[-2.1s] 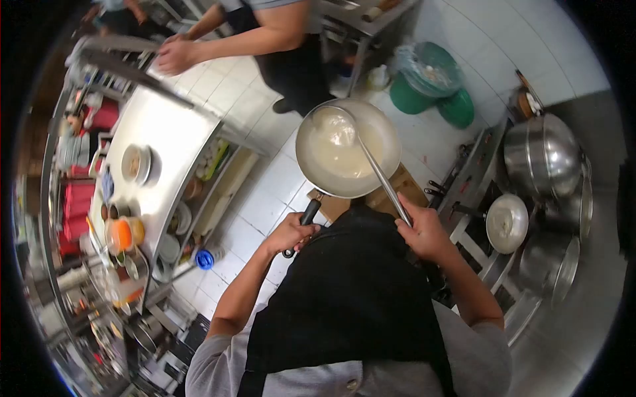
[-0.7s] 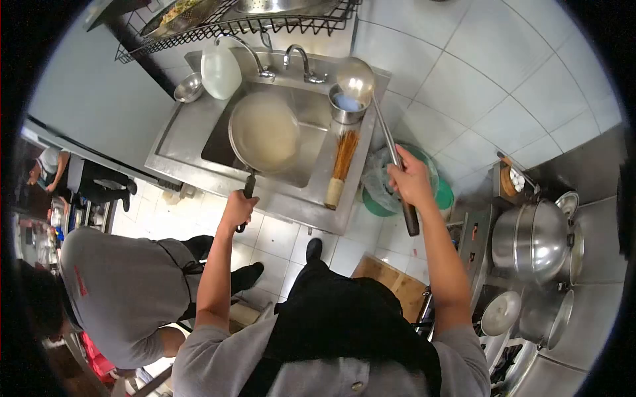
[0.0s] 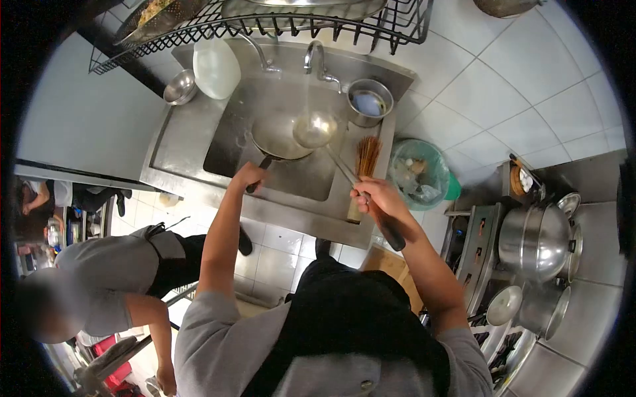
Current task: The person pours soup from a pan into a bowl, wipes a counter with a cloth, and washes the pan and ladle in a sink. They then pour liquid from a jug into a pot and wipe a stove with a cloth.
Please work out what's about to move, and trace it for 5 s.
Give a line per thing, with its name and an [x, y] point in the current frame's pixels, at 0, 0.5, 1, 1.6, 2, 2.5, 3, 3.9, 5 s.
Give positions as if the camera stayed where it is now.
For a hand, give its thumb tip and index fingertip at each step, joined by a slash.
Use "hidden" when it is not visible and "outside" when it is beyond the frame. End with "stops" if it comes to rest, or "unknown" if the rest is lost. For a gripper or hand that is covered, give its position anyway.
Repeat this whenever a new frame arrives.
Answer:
pale metal frying pan with black handle: [281, 134] [295, 146] [295, 146] [295, 146] [295, 146] hidden hidden hidden hidden
long steel ladle with dark grip: [338, 163] [333, 169] [326, 174] [335, 162] [353, 174] [422, 301] outside outside outside
left hand: [268, 171]/[261, 179] [265, 168]/[257, 162] [254, 212]/[254, 212] [280, 282]/[276, 285] [336, 265]/[334, 273] [423, 217]/[420, 224] [401, 343]/[395, 337] [440, 392]/[432, 392] [439, 394]/[440, 391]
right hand: [358, 180]/[357, 184] [347, 186]/[348, 193] [341, 185]/[341, 192] [342, 190]/[345, 176] [372, 220]/[375, 197] [408, 338]/[405, 333] outside outside outside

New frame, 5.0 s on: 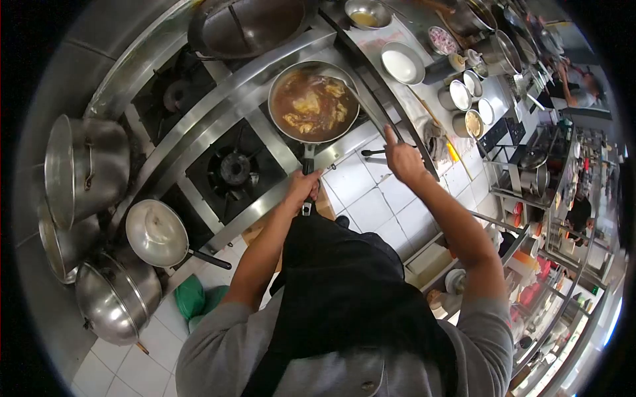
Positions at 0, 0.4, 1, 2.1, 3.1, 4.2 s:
long steel ladle with dark grip: [370, 115] [353, 156] [413, 166] [449, 343] [441, 350] [448, 332]
steel soup pan with black and silver handle: [313, 102] [316, 104] [350, 110] [451, 294] [459, 321] [473, 309]
left hand: [322, 168]/[314, 179] [323, 171]/[316, 179] [323, 194]/[313, 200] [403, 312]/[398, 310] [430, 313]/[432, 308] [452, 297]/[454, 291]
right hand: [387, 146]/[390, 122] [366, 188]/[362, 189] [421, 214]/[428, 190] [424, 368]/[433, 358] [422, 366]/[423, 359] [435, 348]/[435, 341]

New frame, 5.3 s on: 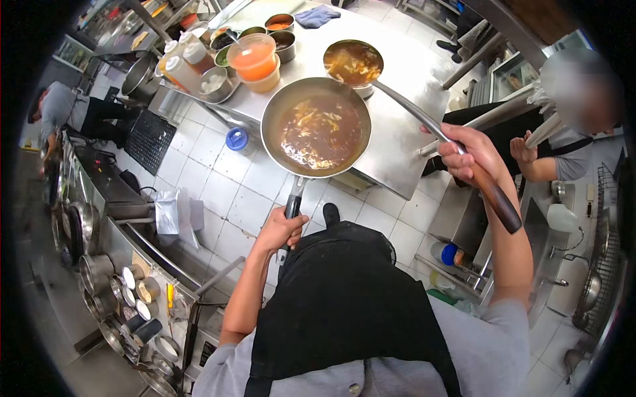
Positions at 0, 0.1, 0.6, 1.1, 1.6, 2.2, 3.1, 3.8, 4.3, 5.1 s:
long steel ladle with dark grip: [412, 109] [412, 99] [406, 92] [403, 88] [397, 98] [301, 181] [285, 237] [359, 175] [407, 100] [408, 92]
steel soup pan with black and silver handle: [316, 128] [316, 127] [307, 130] [292, 142] [269, 158] [248, 174] [232, 185] [275, 155] [290, 142] [284, 152]
left hand: [308, 216]/[297, 222] [308, 215]/[298, 221] [303, 222]/[294, 227] [292, 234]/[284, 239] [273, 246]/[265, 253] [256, 257]/[249, 263] [247, 262]/[238, 267] [270, 243]/[260, 247] [286, 235]/[278, 238] [290, 243]/[284, 249]
right hand: [446, 124]/[426, 127] [440, 112]/[422, 115] [418, 106]/[419, 112] [412, 113]/[411, 106] [401, 127]/[395, 119] [350, 218]/[341, 193] [314, 264]/[310, 258] [407, 205]/[382, 203] [420, 112]/[417, 117] [414, 103]/[413, 109]

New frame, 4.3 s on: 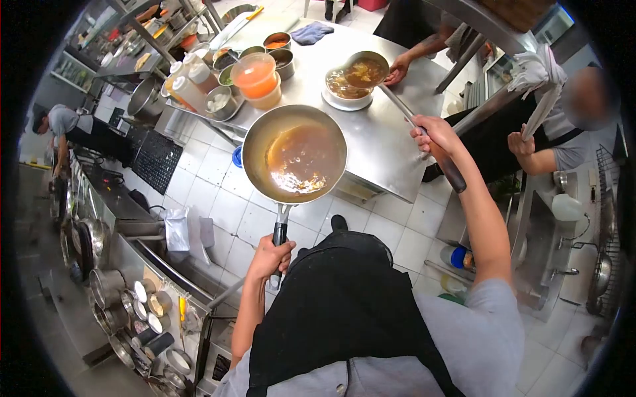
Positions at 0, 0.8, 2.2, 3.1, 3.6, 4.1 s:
long steel ladle with dark grip: [400, 106] [401, 99] [397, 281] [523, 336] [535, 310] [539, 297]
steel soup pan with black and silver handle: [294, 154] [291, 163] [352, 220] [532, 299] [544, 261] [546, 253]
left hand: [295, 242]/[287, 245] [299, 250]/[294, 256] [296, 285]/[283, 286] [483, 321]/[479, 320] [507, 270]/[504, 268] [525, 238]/[525, 233]
right hand: [414, 116]/[412, 121] [408, 108]/[408, 115] [399, 326]/[397, 307] [501, 360]/[509, 349] [519, 331]/[523, 324] [528, 312]/[529, 309]

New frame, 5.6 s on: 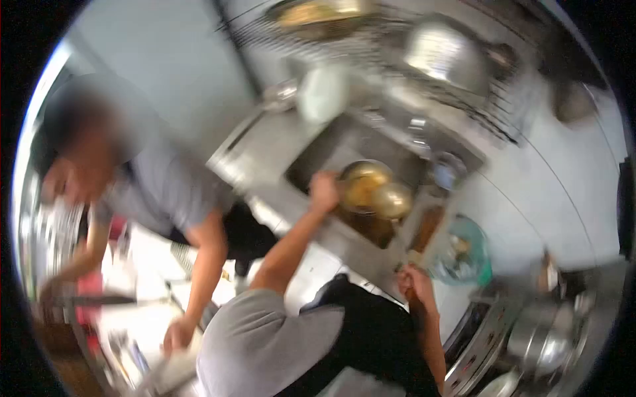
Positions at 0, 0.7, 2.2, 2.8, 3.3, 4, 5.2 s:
long steel ladle with dark grip: [400, 238] [390, 228] [376, 225] [388, 215] [404, 227] [382, 214] hidden
left hand: [336, 184]/[330, 179] [364, 256]/[367, 246] [199, 387]/[198, 385] [257, 338]/[258, 336] [378, 175]/[378, 165] [360, 187]/[358, 182] [145, 357]/[142, 360]
right hand: [402, 269]/[401, 272] [394, 241]/[391, 248] [385, 224]/[384, 228] [400, 216]/[401, 221] [408, 233]/[404, 241] [387, 216]/[384, 219] [175, 371]/[176, 368]

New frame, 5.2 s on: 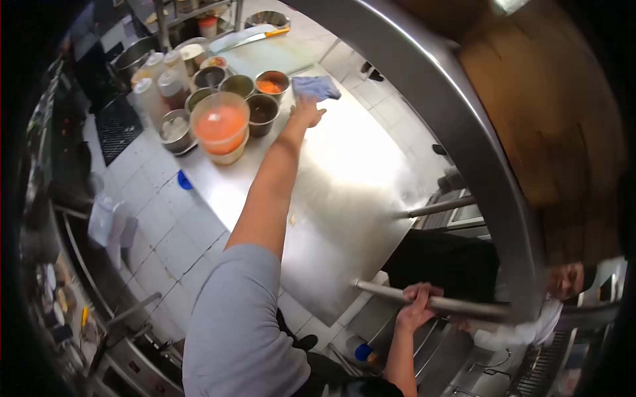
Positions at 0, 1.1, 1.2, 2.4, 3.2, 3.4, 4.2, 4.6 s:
light blue cleaning cloth: [315, 88] [322, 278] [350, 329] [353, 352] [324, 292] [284, 188] [303, 217] [303, 217]
left hand: [325, 108]/[313, 91] [319, 294]/[317, 287] [337, 326]/[335, 319] [352, 336]/[356, 327] [316, 271]/[331, 259] [289, 186]/[296, 172] [329, 272]/[332, 263] [372, 391]/[371, 387]
right hand: [424, 283]/[426, 285] [395, 349]/[403, 332] [380, 375]/[384, 359] outside/[303, 395] [288, 391]/[288, 389] [296, 396]/[296, 392] outside outside

